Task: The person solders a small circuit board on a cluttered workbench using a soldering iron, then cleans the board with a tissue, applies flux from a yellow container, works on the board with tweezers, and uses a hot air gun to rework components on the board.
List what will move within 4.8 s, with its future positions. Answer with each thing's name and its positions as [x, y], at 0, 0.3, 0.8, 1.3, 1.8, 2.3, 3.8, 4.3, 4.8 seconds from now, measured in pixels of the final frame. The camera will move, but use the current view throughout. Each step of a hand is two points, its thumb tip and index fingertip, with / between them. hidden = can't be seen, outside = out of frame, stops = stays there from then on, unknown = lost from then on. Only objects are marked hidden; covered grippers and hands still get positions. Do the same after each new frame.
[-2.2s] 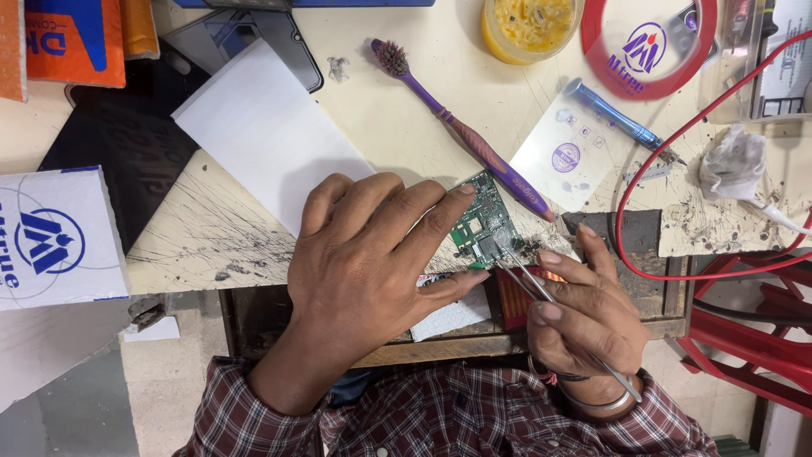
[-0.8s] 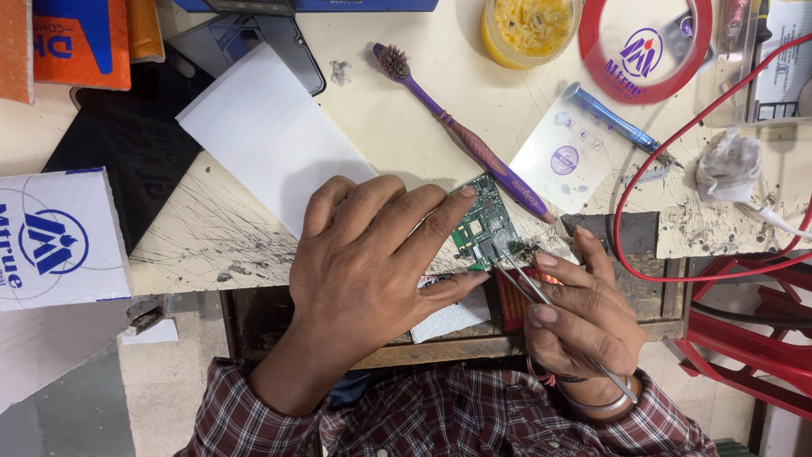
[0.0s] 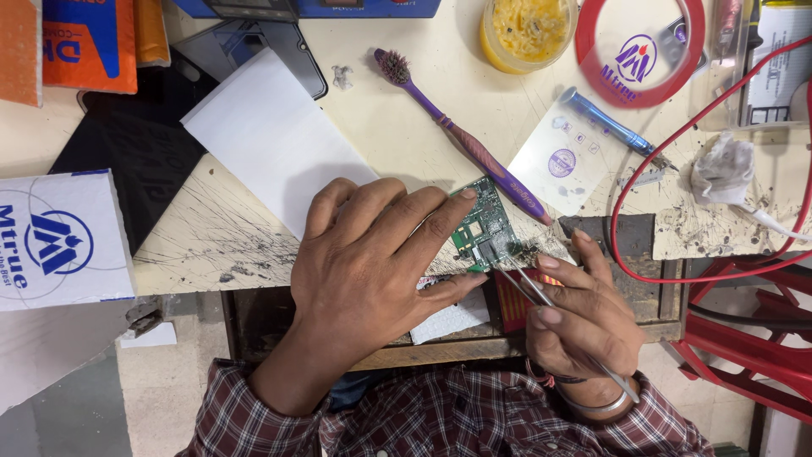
metal tweezers: [565, 326] [599, 324] [460, 349] [403, 321] [363, 303] [364, 297] [384, 301] [394, 303] [392, 301]
white cable: [780, 228] [780, 228] [780, 228] [780, 228] outside outside hidden hidden hidden
left hand: [478, 284]/[461, 197] [482, 294]/[470, 211] [462, 350]/[469, 326] [379, 275]/[392, 266] [373, 261]/[389, 256] [385, 269]/[396, 264] [400, 297]/[407, 293] [408, 297]/[415, 298] [407, 295]/[414, 297]
right hand: [535, 312]/[558, 314] [591, 331]/[618, 306] [493, 381]/[506, 341] outside outside outside unknown

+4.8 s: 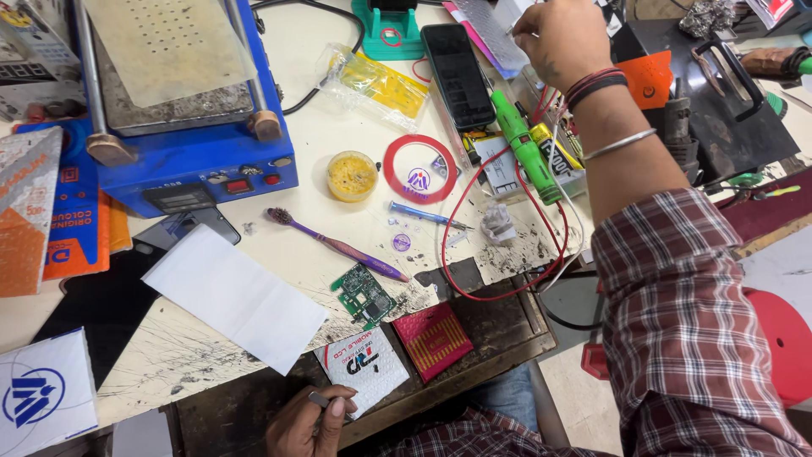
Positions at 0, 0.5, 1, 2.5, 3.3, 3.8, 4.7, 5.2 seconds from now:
metal tweezers: [327, 405] [320, 412] [313, 414] [315, 413] [312, 416] [312, 418] [309, 417] [315, 413]
black hot air gun: [678, 129] [678, 129] [678, 129] [678, 129] [678, 129] [678, 129] [678, 129] [689, 179]
thin black power cord: hidden hidden [772, 170] [761, 86] [793, 231] [797, 226] [811, 220] [811, 220]
left hand: [338, 393]/[347, 397] [331, 397]/[340, 397] [329, 393]/[338, 391] [327, 398]/[336, 400] stops

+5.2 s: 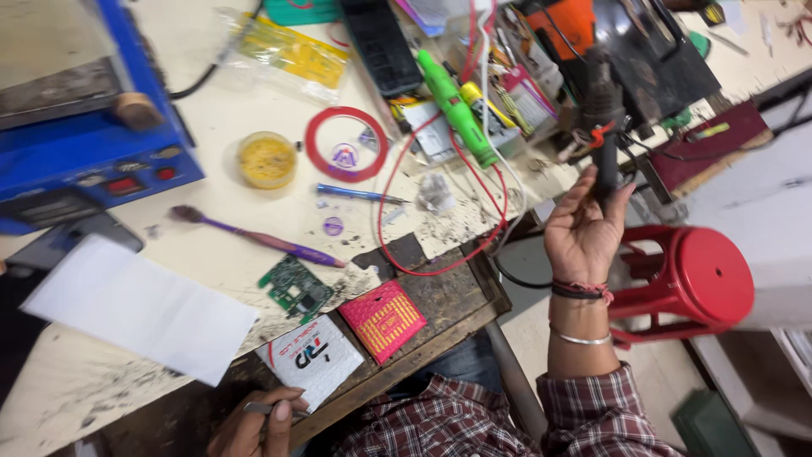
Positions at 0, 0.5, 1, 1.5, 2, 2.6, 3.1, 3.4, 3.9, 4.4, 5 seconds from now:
metal tweezers: [270, 409] [271, 409] [180, 423] [249, 281] [266, 286] [250, 288] [212, 161] [249, 126] [246, 125] [257, 120] [238, 158]
black hot air gun: [603, 121] [674, 160] [534, 235] [356, 252] [310, 260] [368, 245] [435, 137] [432, 131] [432, 126] [431, 125] [449, 134]
left hand: [282, 394]/[293, 393] [281, 397]/[293, 389] [230, 405]/[229, 385] [271, 279]/[262, 270] [284, 292]/[266, 296] [279, 293]/[271, 286] [241, 163]/[225, 164] [267, 129]/[248, 126] [269, 120]/[251, 122] [279, 117]/[265, 118] [274, 166]/[261, 165]
right hand: [636, 180]/[594, 164] [692, 200]/[658, 190] [620, 230]/[583, 201] [443, 255]/[413, 215] [393, 276]/[356, 236] [432, 244]/[403, 196] [530, 145]/[476, 103] [533, 151]/[477, 96] [535, 141]/[478, 92] [536, 135]/[476, 90] [535, 138]/[486, 100]

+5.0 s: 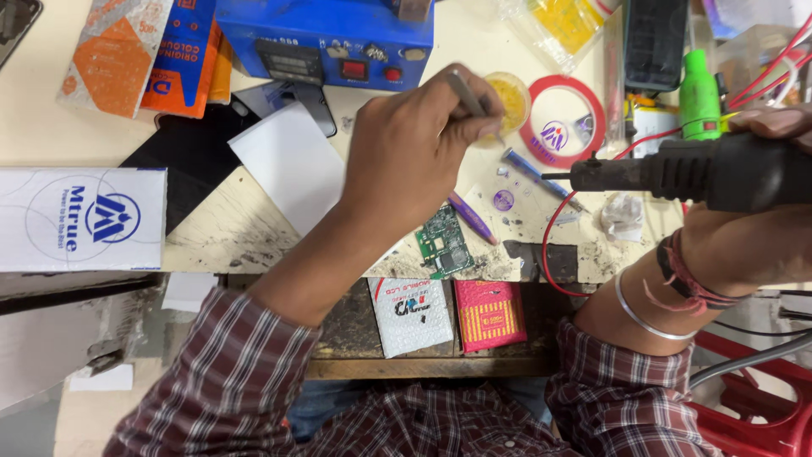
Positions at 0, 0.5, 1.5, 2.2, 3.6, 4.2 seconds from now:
metal tweezers: [468, 98] [423, 245] [436, 252] [430, 252] [432, 258] [432, 261]
black hot air gun: [717, 174] [594, 236] [591, 232] [593, 225] [598, 217] [600, 218]
left hand: [499, 122]/[485, 114] [439, 252]/[426, 251] [443, 251]/[431, 254] [448, 259]/[434, 251] [448, 266]/[438, 256] [445, 266]/[438, 256]
right hand: outside/[772, 151] [657, 247]/[630, 186] [601, 265]/[585, 214] [601, 252]/[650, 169] [589, 265]/[620, 160] [685, 235]/[613, 165]

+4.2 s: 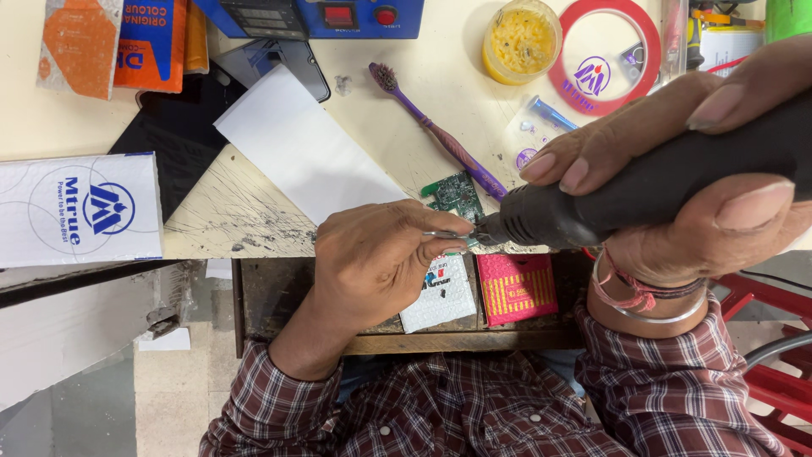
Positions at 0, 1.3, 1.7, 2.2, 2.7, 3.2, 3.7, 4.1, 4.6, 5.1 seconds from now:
black hot air gun: [653, 184] [658, 178] [658, 177] [658, 177] [659, 176] [659, 176] [659, 176] [659, 176] [655, 165] [654, 156]
right hand: [779, 209]/[675, 111] [762, 201]/[680, 113] [762, 199]/[682, 112] [774, 195]/[690, 102] [783, 192]/[692, 99] [784, 192]/[692, 104] [779, 195]/[692, 101] [776, 197]/[695, 103] [749, 184]/[681, 99] [733, 176]/[677, 107]

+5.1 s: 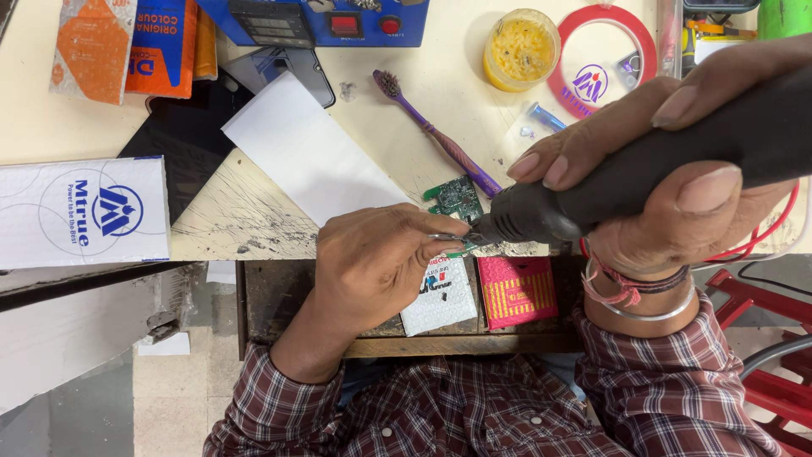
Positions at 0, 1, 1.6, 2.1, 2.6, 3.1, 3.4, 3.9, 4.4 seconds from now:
black hot air gun: [647, 165] [640, 159] [639, 153] stops
right hand: [721, 185]/[669, 117] [699, 178]/[666, 109] [684, 170]/[659, 102] [681, 171]/[654, 102] [688, 166]/[662, 103] [688, 165]/[668, 100] [689, 168]/[663, 97] stops

